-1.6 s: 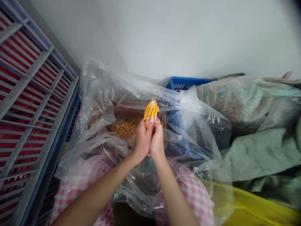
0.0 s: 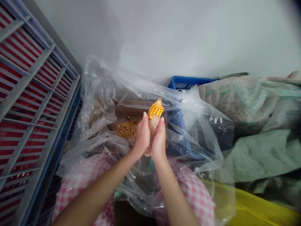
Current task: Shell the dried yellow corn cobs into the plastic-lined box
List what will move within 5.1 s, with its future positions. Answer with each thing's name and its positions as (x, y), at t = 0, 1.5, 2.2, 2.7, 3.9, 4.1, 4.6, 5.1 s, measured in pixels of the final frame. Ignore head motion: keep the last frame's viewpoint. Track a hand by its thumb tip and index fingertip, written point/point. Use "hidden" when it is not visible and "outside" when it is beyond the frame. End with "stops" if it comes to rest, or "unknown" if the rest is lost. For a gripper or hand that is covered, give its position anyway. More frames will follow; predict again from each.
left hand: (147, 113)/(157, 120) (155, 119)/(152, 112) (153, 122)/(154, 116) (155, 120)/(156, 114) (150, 120)/(152, 120) (150, 121)/(151, 121) (151, 122)/(153, 116) (152, 120)/(154, 117)
right hand: (161, 119)/(151, 115) (157, 122)/(152, 122) (159, 120)/(152, 119) (161, 121)/(153, 116) (153, 122)/(148, 119) (152, 124)/(148, 120) (154, 121)/(148, 118) (156, 120)/(150, 119)

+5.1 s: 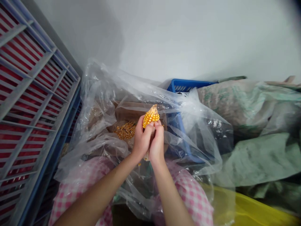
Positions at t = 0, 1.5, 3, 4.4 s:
right hand: (155, 124)/(149, 122) (156, 123)/(149, 118) (156, 121)/(150, 116) (161, 121)/(147, 115)

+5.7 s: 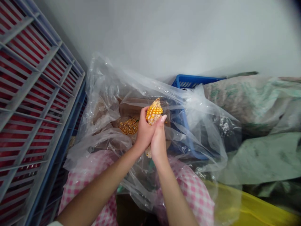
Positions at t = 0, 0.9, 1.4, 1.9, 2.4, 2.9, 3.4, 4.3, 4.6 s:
dried yellow corn cob: (153, 122) (157, 126) (158, 127) (156, 125) (156, 125) (157, 126) (158, 127) (157, 129) (156, 130)
left hand: (163, 118)/(153, 109) (159, 115)/(158, 108) (161, 115)/(161, 106) (165, 119)/(157, 107) (162, 115)/(159, 108) (165, 118)/(160, 106) (168, 122)/(161, 104) (159, 114)/(163, 110) (161, 116)/(164, 111)
right hand: (164, 118)/(153, 112) (170, 117)/(156, 111) (172, 116)/(159, 108) (168, 117)/(156, 111) (167, 118)/(156, 111) (175, 116)/(156, 108) (174, 116)/(158, 109) (172, 114)/(160, 109) (169, 116)/(160, 111)

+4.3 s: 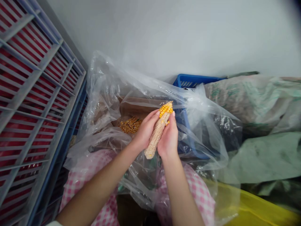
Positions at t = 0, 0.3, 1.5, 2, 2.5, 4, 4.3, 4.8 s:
dried yellow corn cob: (159, 129) (158, 129) (159, 122) stops
left hand: (160, 114)/(165, 110) (163, 116)/(166, 111) (155, 114)/(163, 112) (154, 114)/(162, 112) (154, 115)/(163, 113) (154, 117)/(161, 114) (151, 116)/(159, 114) (151, 117)/(158, 113)
right hand: (174, 113)/(162, 109) (171, 115)/(161, 110) (161, 113)/(154, 115) (164, 113)/(154, 112) (159, 112)/(152, 114) unknown

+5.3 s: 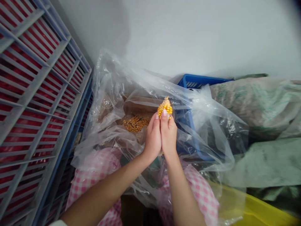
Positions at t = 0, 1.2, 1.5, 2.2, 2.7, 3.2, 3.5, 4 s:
dried yellow corn cob: (164, 121) (163, 121) (165, 122) (164, 122) (164, 121) (171, 109) (170, 118) (162, 125)
left hand: (158, 117)/(165, 111) (159, 117)/(164, 111) (161, 119)/(167, 113) (160, 121)/(163, 114) (158, 116)/(164, 112) (167, 109)/(169, 99) (173, 111)/(172, 105) (163, 112)/(166, 112)
right hand: (163, 114)/(158, 117) (172, 112)/(158, 118) (168, 110)/(158, 122) (177, 111)/(159, 122) (175, 110)/(163, 111) (176, 110)/(169, 101) (180, 111)/(170, 106) (172, 112)/(159, 112)

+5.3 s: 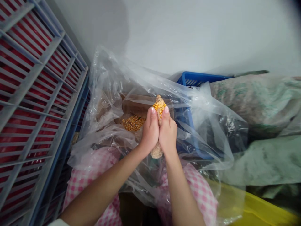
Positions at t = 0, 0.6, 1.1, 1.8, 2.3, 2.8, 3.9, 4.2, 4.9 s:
right hand: (166, 110)/(154, 117) (158, 111)/(154, 117) (163, 112)/(153, 118) (166, 110)/(151, 118) (163, 109)/(150, 108) unknown

